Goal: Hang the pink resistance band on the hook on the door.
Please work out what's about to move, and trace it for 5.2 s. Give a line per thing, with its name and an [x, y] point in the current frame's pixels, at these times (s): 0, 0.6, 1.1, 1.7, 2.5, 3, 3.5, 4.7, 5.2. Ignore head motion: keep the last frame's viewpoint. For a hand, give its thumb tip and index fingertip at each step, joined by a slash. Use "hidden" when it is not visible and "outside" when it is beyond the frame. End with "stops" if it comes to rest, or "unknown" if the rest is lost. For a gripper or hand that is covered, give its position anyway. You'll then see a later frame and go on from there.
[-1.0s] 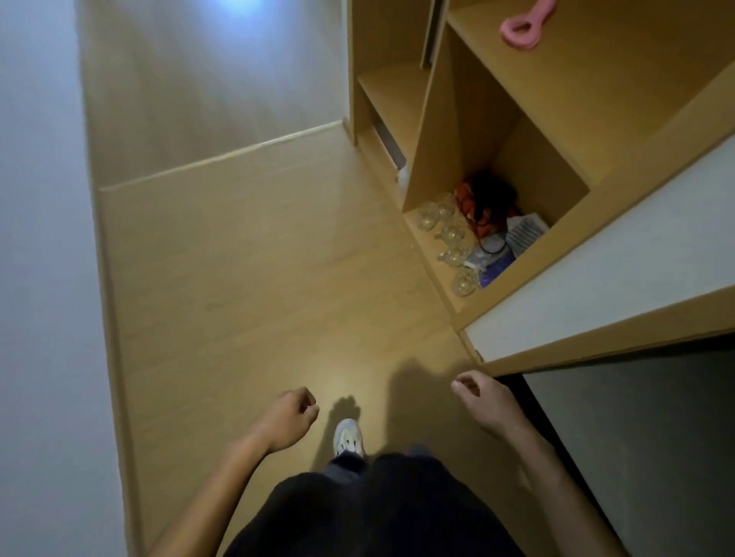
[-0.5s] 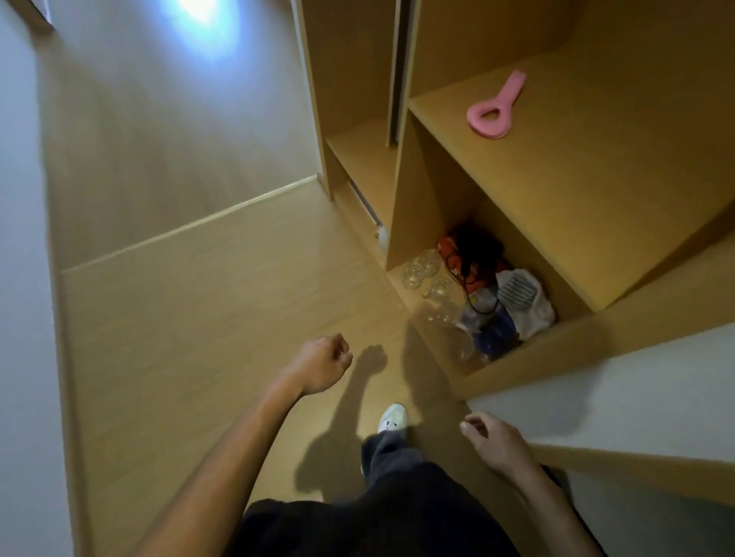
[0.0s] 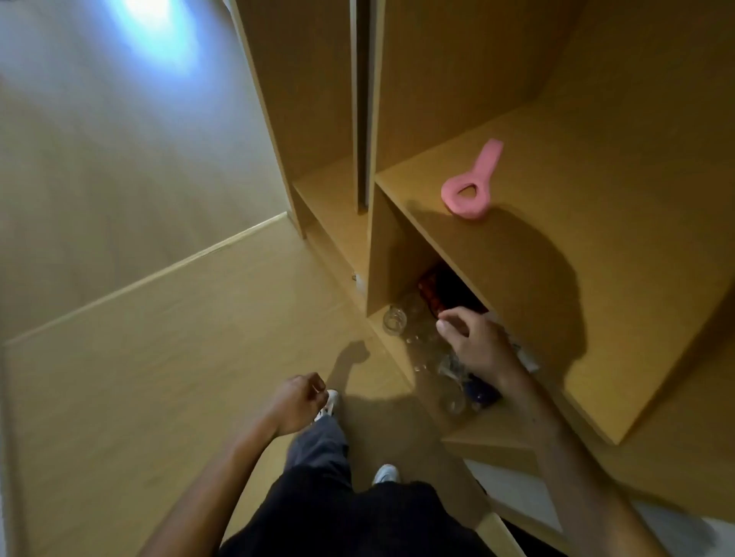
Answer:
pink resistance band: [477, 181] [476, 167] [462, 196] [550, 329] outside outside outside hidden hidden
pink resistance band: [479, 178] [482, 163] [465, 201] [553, 337] outside outside outside hidden hidden
left hand: [324, 389]/[323, 392] [380, 198]/[385, 200] [403, 183]/[405, 191] [464, 246]/[469, 254] outside outside outside unknown
right hand: [438, 320]/[436, 315] [456, 160]/[489, 176] [450, 173]/[472, 173] [545, 298]/[572, 304] outside outside outside unknown

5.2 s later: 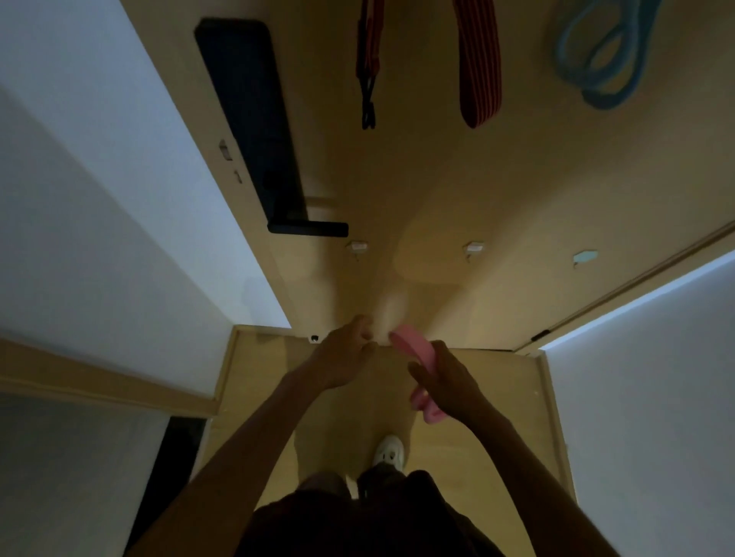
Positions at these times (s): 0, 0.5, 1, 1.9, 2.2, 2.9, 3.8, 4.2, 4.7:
pink resistance band: [423, 365] [389, 282] [359, 279] [361, 265] [360, 268] [361, 278] stops
pink resistance band: [426, 363] [390, 275] [358, 272] [359, 258] [358, 267] [361, 281] [476, 268] [474, 259] [469, 267]
left hand: [375, 338]/[373, 316] [372, 271]/[369, 263] [354, 272]/[354, 271] [346, 262]/[345, 254] [345, 266]/[351, 250] [353, 277]/[348, 275] [465, 268]/[459, 262] [467, 260]/[459, 257] [466, 265]/[460, 272]
right hand: [408, 361]/[419, 354] [385, 290]/[385, 278] [366, 277]/[368, 270] [376, 256]/[374, 251] [371, 269]/[369, 260] [373, 277]/[371, 274] [483, 275]/[486, 271] [486, 263]/[483, 259] [479, 266]/[472, 266]

